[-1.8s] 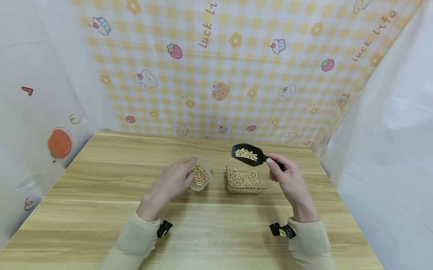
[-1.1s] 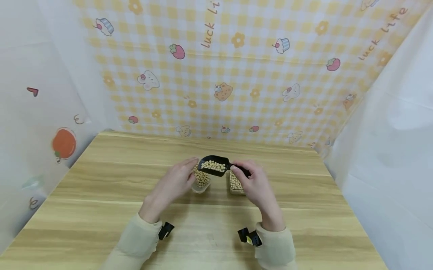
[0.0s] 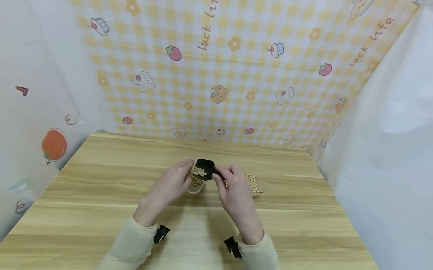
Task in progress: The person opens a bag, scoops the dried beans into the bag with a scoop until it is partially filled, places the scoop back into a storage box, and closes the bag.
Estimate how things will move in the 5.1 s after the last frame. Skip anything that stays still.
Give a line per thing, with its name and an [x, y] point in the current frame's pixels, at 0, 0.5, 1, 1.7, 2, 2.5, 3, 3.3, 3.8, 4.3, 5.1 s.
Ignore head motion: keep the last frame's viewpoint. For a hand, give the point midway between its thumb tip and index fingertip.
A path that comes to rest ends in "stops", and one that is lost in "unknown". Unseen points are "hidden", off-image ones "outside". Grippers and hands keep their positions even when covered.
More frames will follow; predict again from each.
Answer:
black plastic scoop: [206, 170] [206, 171] [240, 168] [255, 178] [256, 180] [251, 180] [246, 180] [246, 179] [246, 178] [251, 172] [243, 163]
right hand: [211, 174] [215, 174] [252, 170] [262, 177] [261, 177] [257, 180] [252, 180] [252, 180] [252, 178] [261, 173] [254, 165]

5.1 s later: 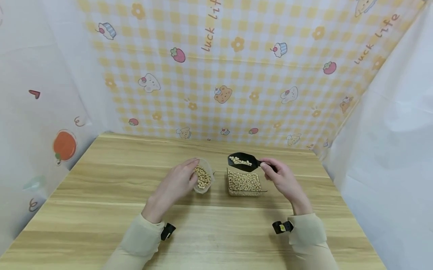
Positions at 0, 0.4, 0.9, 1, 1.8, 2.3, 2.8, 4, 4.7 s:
black plastic scoop: [247, 162] [223, 164] [213, 167] [212, 167] [213, 165] [252, 165] [259, 176] [250, 180] [245, 180]
right hand: [258, 165] [235, 164] [222, 169] [221, 170] [224, 169] [265, 166] [268, 174] [256, 181] [250, 182]

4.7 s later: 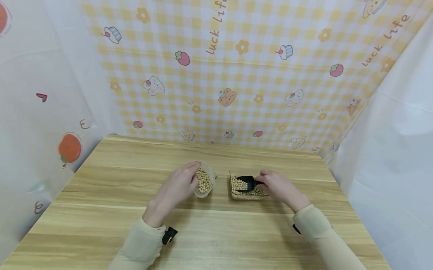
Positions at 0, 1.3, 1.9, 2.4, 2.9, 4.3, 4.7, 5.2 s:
black plastic scoop: [249, 183] [258, 172] [228, 172] [218, 172] [216, 170] [263, 179] [260, 184] [259, 183]
right hand: [254, 186] [267, 176] [239, 176] [230, 180] [229, 176] [273, 179] [269, 185] [267, 188]

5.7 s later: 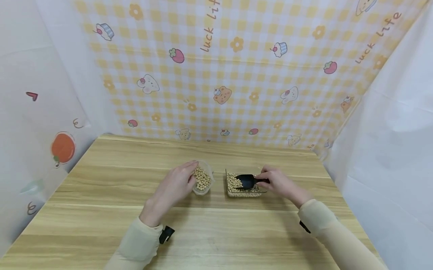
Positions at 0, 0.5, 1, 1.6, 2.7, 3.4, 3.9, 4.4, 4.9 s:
black plastic scoop: [248, 181] [245, 181] [244, 181] [243, 181] [225, 172] [213, 169] [214, 167] [237, 165] [255, 179]
right hand: [255, 183] [250, 183] [249, 184] [249, 183] [235, 177] [223, 178] [223, 173] [249, 169] [263, 180]

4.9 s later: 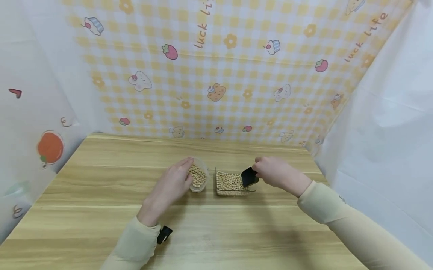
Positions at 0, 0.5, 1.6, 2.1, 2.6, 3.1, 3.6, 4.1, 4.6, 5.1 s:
black plastic scoop: [250, 176] [248, 180] [237, 180] [236, 180] [237, 178] [236, 169] [216, 169] [205, 168] [206, 168] [209, 167]
right hand: [257, 177] [253, 180] [242, 183] [241, 183] [246, 181] [246, 174] [225, 176] [216, 177] [216, 173] [218, 172]

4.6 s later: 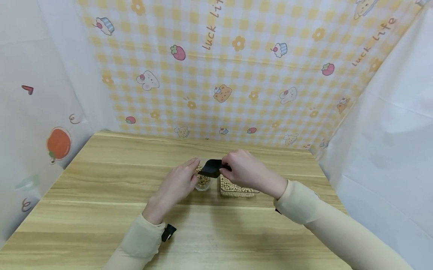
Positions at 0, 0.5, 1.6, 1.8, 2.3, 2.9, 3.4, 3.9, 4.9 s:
black plastic scoop: [212, 168] [215, 167] [247, 177] [248, 178] [247, 177] [243, 181] stops
right hand: [222, 174] [224, 172] [256, 179] [256, 180] [255, 178] [250, 181] [254, 175] [239, 172] [201, 180]

